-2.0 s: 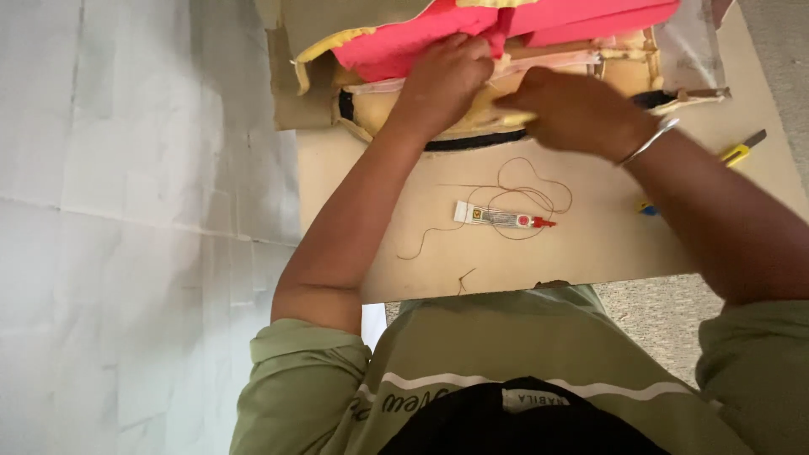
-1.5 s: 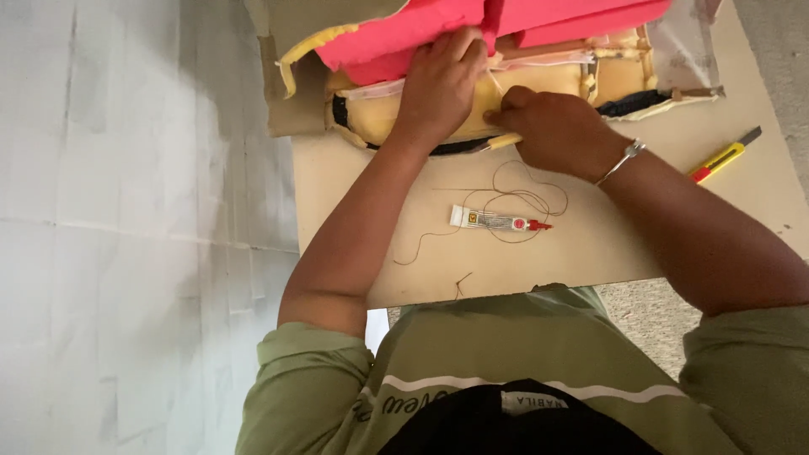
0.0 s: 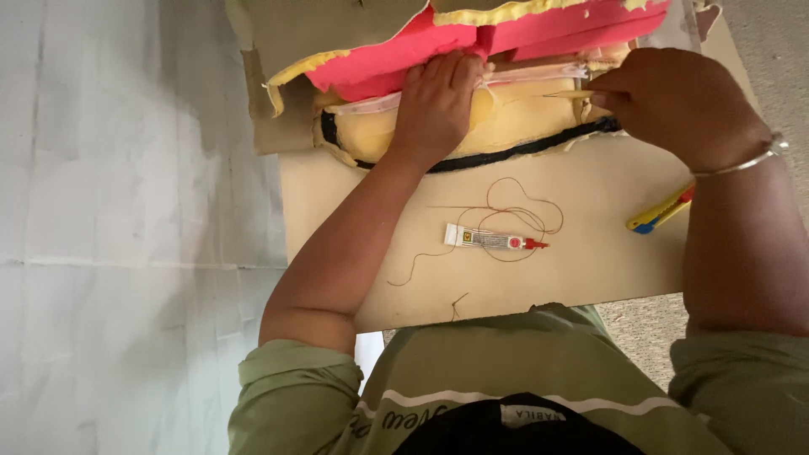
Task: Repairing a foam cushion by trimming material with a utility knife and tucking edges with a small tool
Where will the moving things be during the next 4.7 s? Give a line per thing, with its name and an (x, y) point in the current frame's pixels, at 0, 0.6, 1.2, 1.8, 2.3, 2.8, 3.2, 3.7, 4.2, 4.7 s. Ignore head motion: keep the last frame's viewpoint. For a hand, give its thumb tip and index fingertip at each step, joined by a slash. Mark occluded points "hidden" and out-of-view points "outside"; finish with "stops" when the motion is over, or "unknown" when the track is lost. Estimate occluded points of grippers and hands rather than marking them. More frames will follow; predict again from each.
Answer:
small yellow thread snips: (575, 95) (566, 99) (514, 83) (527, 75) (563, 69) (538, 86) (534, 92) (551, 82) (538, 85) (560, 83)
left hand: (471, 82)/(479, 69) (468, 76)/(479, 66) (473, 80)/(477, 77) (497, 93)/(494, 80) (491, 96)/(495, 91) (488, 79)/(486, 80) (491, 80)/(487, 81) (485, 79)/(487, 79) stops
right hand: (598, 96)/(590, 90) (588, 103)/(591, 108) (496, 91)/(511, 76) (506, 86)/(529, 92) (567, 80)/(545, 45) (563, 88)/(555, 79) (564, 90)/(555, 83) (585, 85)/(579, 81) (571, 87)/(565, 79) (592, 86)/(588, 79)

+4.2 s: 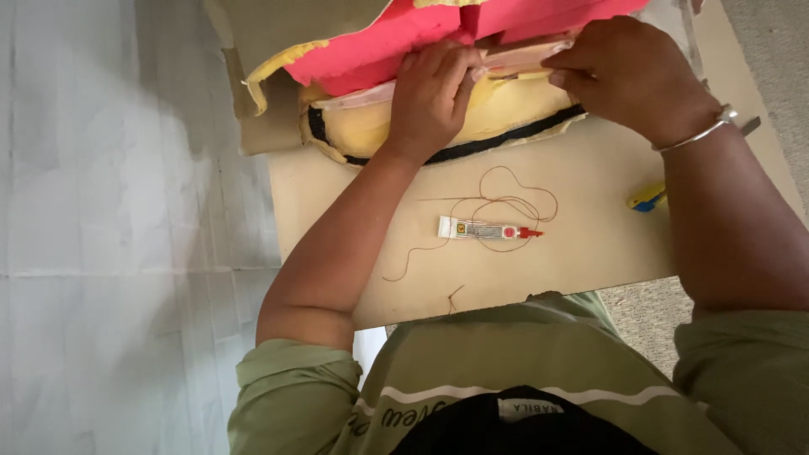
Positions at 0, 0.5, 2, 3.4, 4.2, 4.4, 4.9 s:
small yellow thread snips: (528, 75) (550, 72) (565, 78) (567, 49) (574, 48) (559, 65) (557, 63)
left hand: (474, 68)/(477, 66) (472, 68)/(475, 66) (472, 72)/(473, 70) (463, 80)/(478, 61) (502, 78)/(508, 62) (496, 67)/(503, 64) (506, 58)/(506, 58)
right hand: (562, 75)/(555, 67) (583, 74)/(579, 66) (590, 85)/(590, 85) (572, 76)/(574, 66) (576, 68)/(579, 57) (577, 66)/(572, 77) (589, 61)/(576, 61)

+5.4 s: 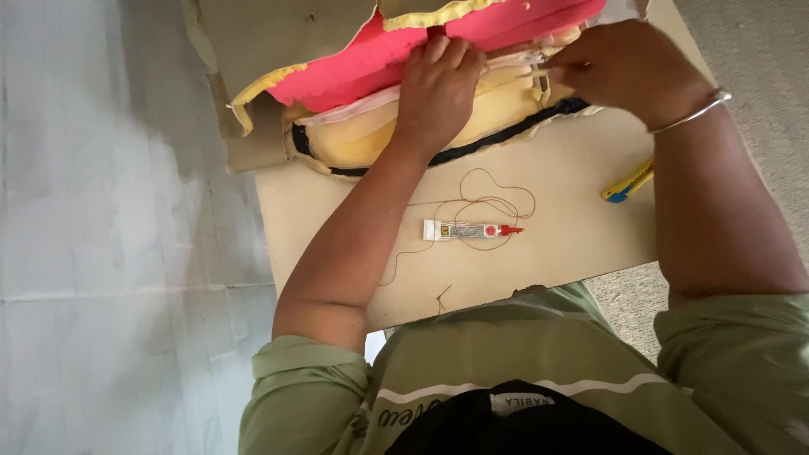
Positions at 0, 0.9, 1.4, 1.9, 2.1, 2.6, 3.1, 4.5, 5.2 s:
small yellow thread snips: (536, 72) (550, 65) (539, 72) (535, 75) (532, 76) (534, 76) (519, 81) (539, 64) (513, 118)
left hand: (468, 68)/(473, 69) (474, 87)/(474, 82) (464, 66)/(471, 64) (467, 71)/(466, 80) (469, 69)/(470, 70) (469, 83)/(464, 90) (474, 74)/(475, 70) (463, 80)/(469, 86) (471, 69)/(470, 69)
right hand: (562, 71)/(555, 69) (572, 61)/(579, 69) (563, 69)/(562, 76) (558, 73)/(555, 79) (551, 72)/(548, 70) (554, 73)/(559, 81) (537, 78)/(530, 76) (560, 61)/(574, 73) (521, 126)/(496, 99)

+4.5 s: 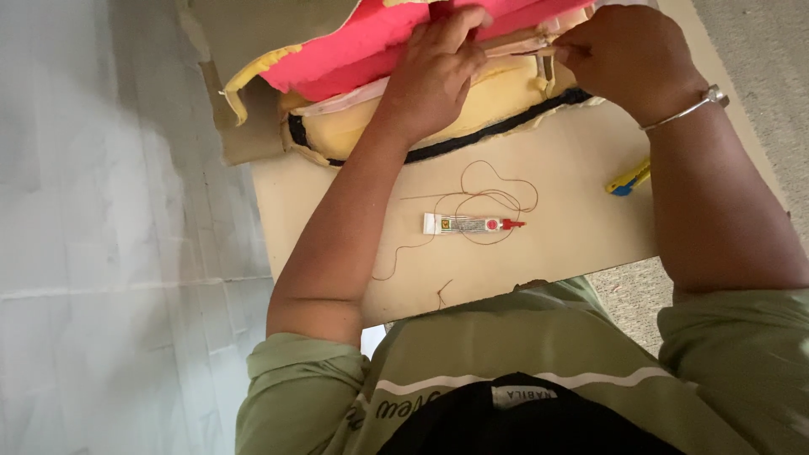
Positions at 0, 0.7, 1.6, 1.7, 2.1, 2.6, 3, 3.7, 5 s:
small yellow thread snips: (544, 52) (516, 109) (517, 67) (509, 65) (537, 62) (513, 76) (516, 77) (528, 66) (552, 61)
left hand: (465, 68)/(471, 74) (473, 56)/(473, 57) (467, 53)/(473, 57) (469, 53)/(476, 54) (464, 52)/(474, 59) (465, 53)/(483, 40) (484, 54)/(488, 32) (475, 75)/(472, 71) (471, 80)/(469, 71)
right hand: (566, 49)/(580, 62) (524, 116)/(499, 89) (535, 65)/(541, 73) (529, 64)/(534, 69) (550, 60)/(568, 74) (540, 76)/(538, 90) (536, 77)/(552, 87) (542, 64)/(559, 79) (580, 62)/(592, 77)

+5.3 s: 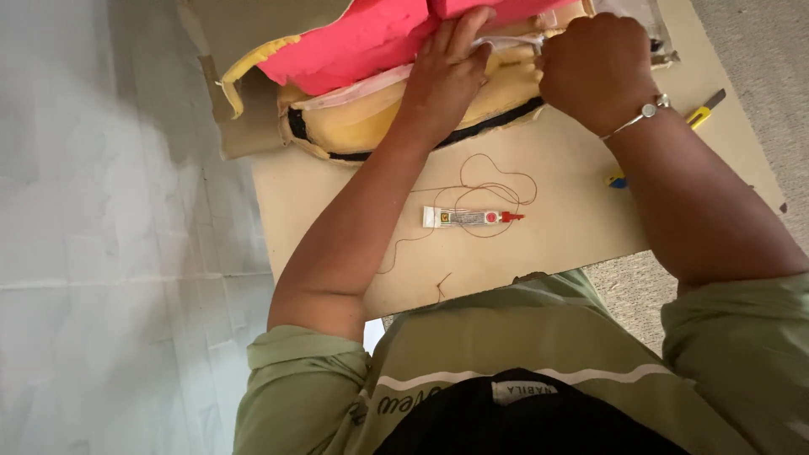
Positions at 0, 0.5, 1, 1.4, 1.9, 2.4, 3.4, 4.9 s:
small yellow thread snips: (531, 61) (539, 57) (557, 45) (566, 46) (569, 42) (559, 42) (540, 56) (545, 56)
left hand: (480, 77)/(476, 63) (477, 77)/(483, 50) (481, 77)/(487, 41) (482, 79)/(491, 32) (482, 70)/(494, 34) (477, 62)/(484, 58) (503, 46)/(498, 41) (498, 42)/(494, 44)
right hand: (564, 70)/(563, 78) (572, 64)/(573, 68) (578, 48)/(601, 51) (593, 53)/(608, 60) (593, 44)/(616, 56) (591, 41)/(615, 61) (569, 57)/(572, 59) (575, 54)/(593, 67)

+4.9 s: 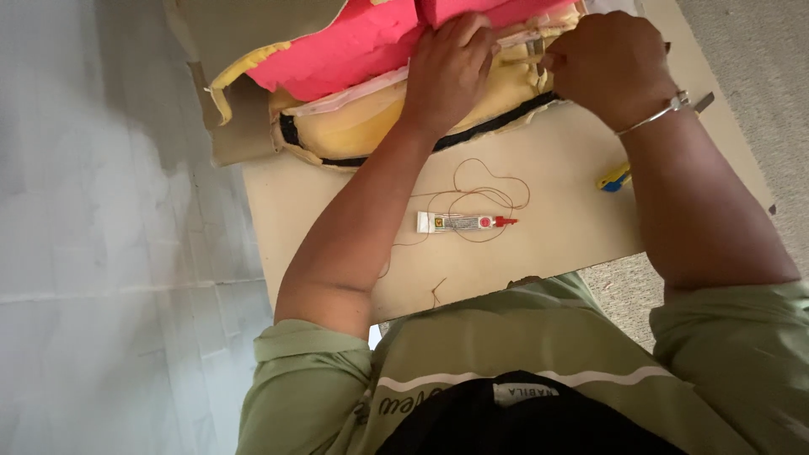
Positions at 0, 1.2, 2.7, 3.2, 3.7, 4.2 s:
small yellow thread snips: (535, 59) (519, 108) (539, 62) (561, 44) (560, 45) (551, 52)
left hand: (488, 46)/(484, 49) (500, 62)/(490, 60) (484, 46)/(490, 40) (482, 44)/(488, 47) (485, 48)/(486, 45) (435, 80)/(451, 70)
right hand: (565, 58)/(582, 71) (536, 113)/(521, 93) (565, 55)/(584, 75) (590, 45)/(611, 55) (582, 43)/(604, 48) (568, 49)/(584, 64)

